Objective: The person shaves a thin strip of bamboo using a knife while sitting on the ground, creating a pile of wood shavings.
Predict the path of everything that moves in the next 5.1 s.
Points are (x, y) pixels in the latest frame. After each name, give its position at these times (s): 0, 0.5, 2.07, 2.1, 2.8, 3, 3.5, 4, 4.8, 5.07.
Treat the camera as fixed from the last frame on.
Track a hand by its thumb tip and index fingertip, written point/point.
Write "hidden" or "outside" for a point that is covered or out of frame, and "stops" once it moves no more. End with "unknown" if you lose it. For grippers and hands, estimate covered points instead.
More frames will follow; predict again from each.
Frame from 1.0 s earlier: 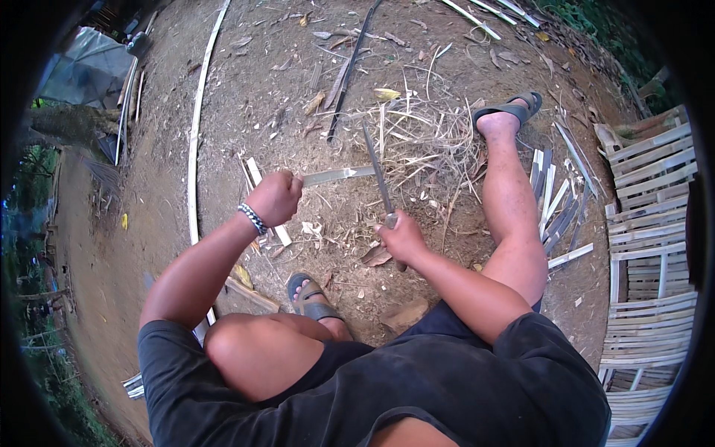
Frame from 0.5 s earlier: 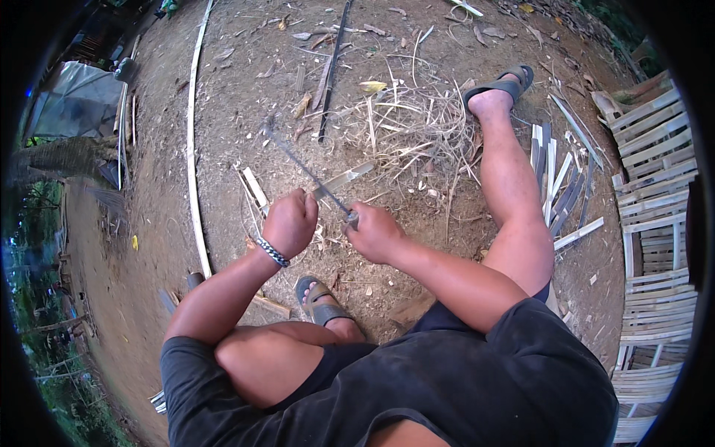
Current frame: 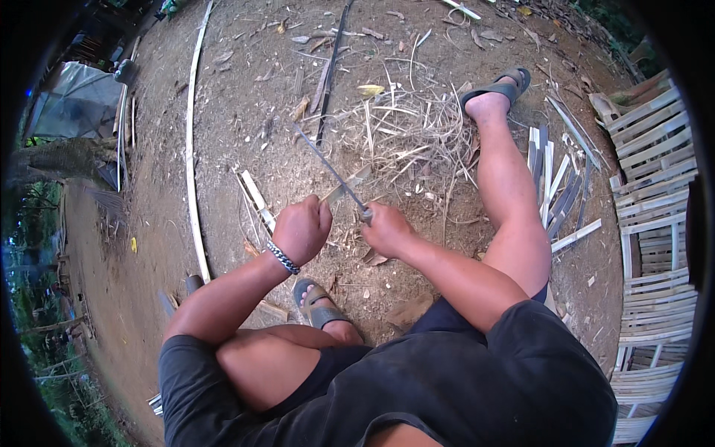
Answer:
long-bladed knife: (337, 178) (353, 178) (349, 187) (346, 193) (302, 205) (324, 187) (375, 177) (377, 188) (310, 190) (372, 179)
short flat bamboo strip: (338, 191) (343, 187) (309, 188) (309, 188) (316, 195) (323, 189) (331, 181) (317, 179) (307, 184) (315, 183)
left hand: (323, 209)/(313, 221) (330, 202)/(320, 214) (279, 204)/(288, 220) (281, 203)/(289, 220) (295, 216)/(301, 234) (298, 211)/(302, 229) (315, 194)/(319, 214) (286, 190)/(295, 204) (277, 208)/(281, 216) (286, 202)/(291, 211)
right hand: (361, 229)/(361, 221) (374, 227)/(373, 216) (371, 230)/(372, 223) (364, 232)/(365, 224) (359, 227)/(350, 215) (355, 230)/(352, 216) (387, 215)/(385, 206) (389, 224)/(391, 220) (350, 228)/(347, 216) (382, 222)/(381, 211)

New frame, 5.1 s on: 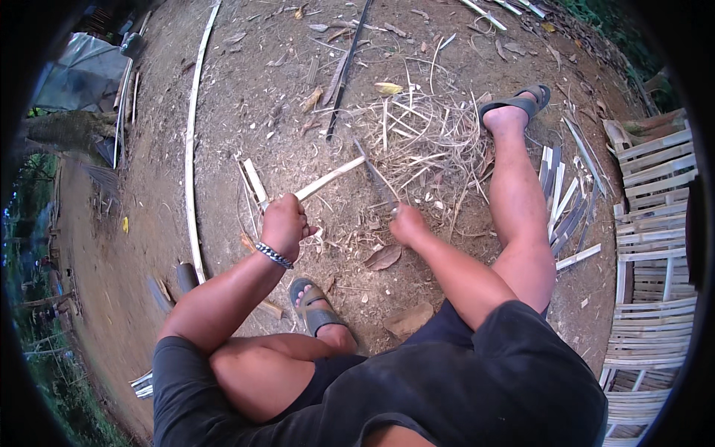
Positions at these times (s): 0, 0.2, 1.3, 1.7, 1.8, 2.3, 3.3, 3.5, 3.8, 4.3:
long-bladed knife: (379, 180) (367, 182) (374, 179) (360, 176) (330, 187) (381, 179) (360, 183) (331, 194) (378, 182) (356, 181)
short flat bamboo strip: (323, 181) (321, 178) (322, 185) (325, 185) (322, 186) (319, 182) (312, 213) (304, 213) (309, 197) (309, 199)
left hand: (290, 198)/(295, 209) (286, 195)/(292, 205) (298, 203)/(294, 217) (303, 201)/(300, 220) (301, 203)/(297, 222) (289, 202)/(283, 220) (302, 231)/(286, 234) (296, 226)/(282, 229) (280, 213)/(268, 216) (277, 213)/(271, 212)
right hand: (386, 226)/(386, 213) (383, 224)/(384, 215) (384, 214)/(383, 205) (373, 223)/(372, 211) (365, 228)/(364, 215) (394, 217)/(396, 217) (379, 225)/(378, 215) (375, 229)/(374, 219) (397, 219)/(401, 215) (372, 221)/(373, 216)

